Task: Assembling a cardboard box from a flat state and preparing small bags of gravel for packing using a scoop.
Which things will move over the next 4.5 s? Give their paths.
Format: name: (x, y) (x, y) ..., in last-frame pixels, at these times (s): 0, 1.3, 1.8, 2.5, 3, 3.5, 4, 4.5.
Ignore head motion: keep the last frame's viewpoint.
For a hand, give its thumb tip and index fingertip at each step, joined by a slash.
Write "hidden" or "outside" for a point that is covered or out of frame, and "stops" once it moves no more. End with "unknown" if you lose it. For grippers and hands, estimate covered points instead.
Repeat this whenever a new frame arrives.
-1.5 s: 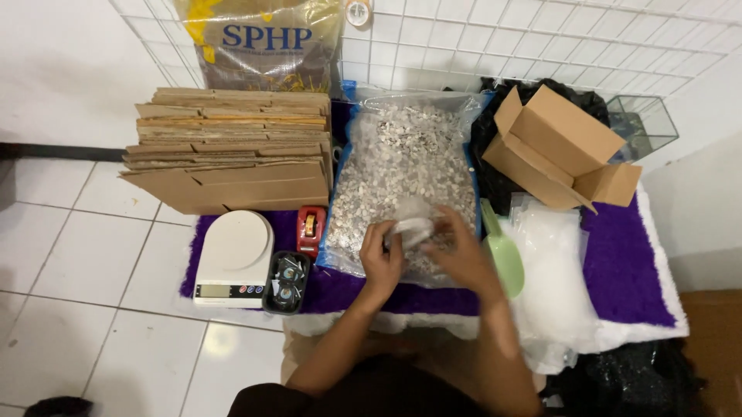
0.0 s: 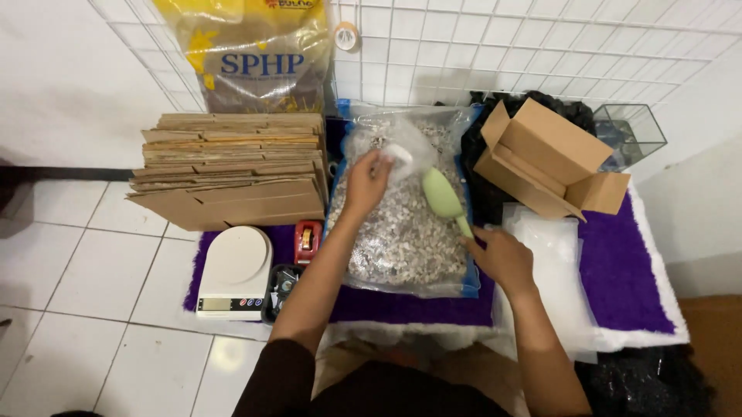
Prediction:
green plastic scoop: (444, 198) (426, 160) (410, 149) (416, 147) (425, 152) (440, 156) (438, 186) (442, 210)
small clear plastic bag: (405, 154) (425, 188) (419, 193) (420, 194) (419, 198) (367, 192) (392, 195) (398, 215)
left hand: (393, 156)/(393, 154) (406, 198)/(411, 181) (404, 196)/(408, 180) (405, 197)/(403, 179) (400, 197)/(405, 186) (354, 170)/(349, 157) (387, 154)/(384, 148) (406, 187)/(408, 180)
right hand: (461, 241)/(469, 231) (427, 149)/(462, 160) (407, 158)/(427, 162) (409, 159)/(425, 167) (430, 161)/(438, 172) (454, 164)/(462, 173) (455, 192)/(460, 193) (467, 212)/(471, 210)

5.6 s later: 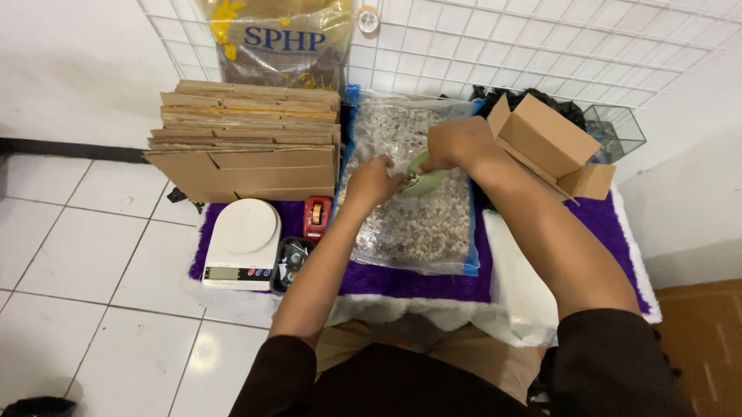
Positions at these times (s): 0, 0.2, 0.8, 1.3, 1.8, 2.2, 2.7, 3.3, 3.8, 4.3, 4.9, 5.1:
green plastic scoop: (424, 175) (421, 176) (417, 168) (406, 165) (412, 163) (431, 133) (409, 145) (441, 91) (440, 93) (446, 120) (425, 129) (423, 132)
small clear plastic bag: (403, 197) (397, 196) (393, 193) (387, 192) (387, 188) (389, 185) (389, 185) (411, 165) (416, 167) (411, 185) (408, 199) (406, 197)
left hand: (402, 177)/(391, 168) (395, 186)/(390, 182) (383, 179)/(384, 185) (376, 177)/(375, 181) (374, 177)/(372, 186) (374, 176)/(374, 183) (375, 178)/(376, 183) (402, 160)/(392, 166) (398, 167)/(388, 168) (411, 203)/(406, 204) (405, 216)/(398, 208) (406, 214)/(394, 214)
right hand: (421, 169)/(450, 169) (421, 172)/(445, 161) (423, 164)/(448, 155) (410, 166)/(434, 154) (423, 167)/(443, 155) (442, 168)/(459, 164) (401, 180)/(409, 192) (430, 149)/(435, 150) (436, 146)/(437, 152) (467, 140)/(474, 145) (452, 139)/(454, 142) (446, 137)/(446, 139)

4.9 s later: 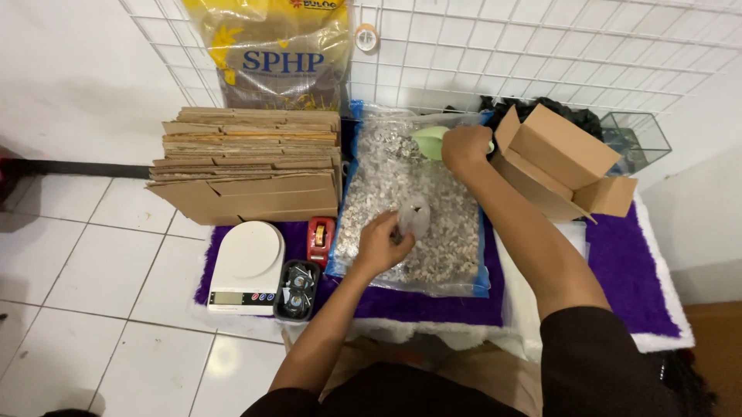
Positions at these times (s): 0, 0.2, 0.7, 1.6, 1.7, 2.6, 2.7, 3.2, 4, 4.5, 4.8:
green plastic scoop: (432, 142) (434, 143) (435, 137) (416, 152) (414, 149) (447, 144) (456, 143) (458, 198) (441, 213) (462, 191) (513, 239)
small clear plastic bag: (413, 220) (411, 218) (408, 213) (406, 214) (407, 215) (415, 185) (417, 185) (414, 204) (417, 201) (416, 196) (417, 192)
left hand: (410, 237)/(403, 229) (411, 236)/(398, 236) (402, 233)/(394, 235) (397, 236)/(389, 238) (398, 235)/(391, 237) (405, 183)/(400, 182) (406, 175)/(401, 179) (407, 175)/(410, 175) (407, 176)/(409, 174) (402, 172)/(403, 170) (401, 173)/(399, 169)
right hand: (461, 152)/(463, 155) (454, 151)/(454, 153) (440, 146)/(444, 150) (421, 151)/(427, 154) (422, 171)/(422, 170) (463, 151)/(467, 166) (472, 147)/(477, 163) (487, 182)/(500, 201) (473, 164)/(489, 180) (492, 160)/(512, 179) (527, 228)/(528, 234)

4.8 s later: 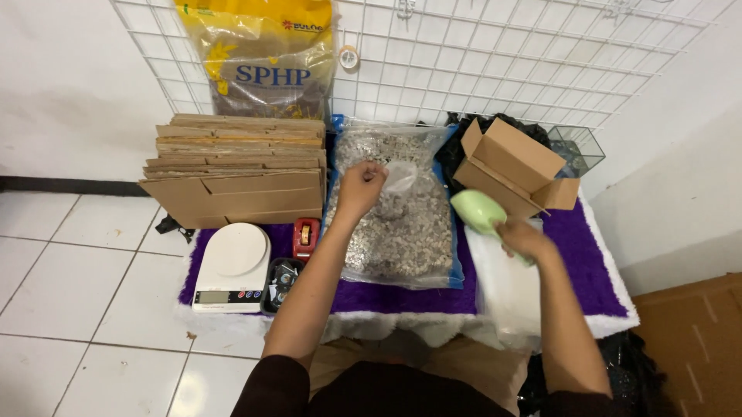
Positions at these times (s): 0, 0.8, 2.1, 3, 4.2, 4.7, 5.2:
green plastic scoop: (482, 215) (473, 232) stops
small clear plastic bag: (397, 189) (393, 188) (391, 190) (396, 198) (375, 201) (378, 199) (379, 187)
left hand: (383, 171)/(380, 169) (390, 211)/(367, 179) (389, 191)/(381, 178) (378, 176)/(380, 170) (360, 155)/(359, 153) (365, 162)/(364, 159) (394, 235)/(355, 173)
right hand: (494, 221)/(496, 229) (442, 187)/(438, 183) (405, 183)/(402, 176) (423, 182)/(413, 181) (394, 184)/(382, 182) (404, 195)/(409, 192) (409, 186)/(412, 180)

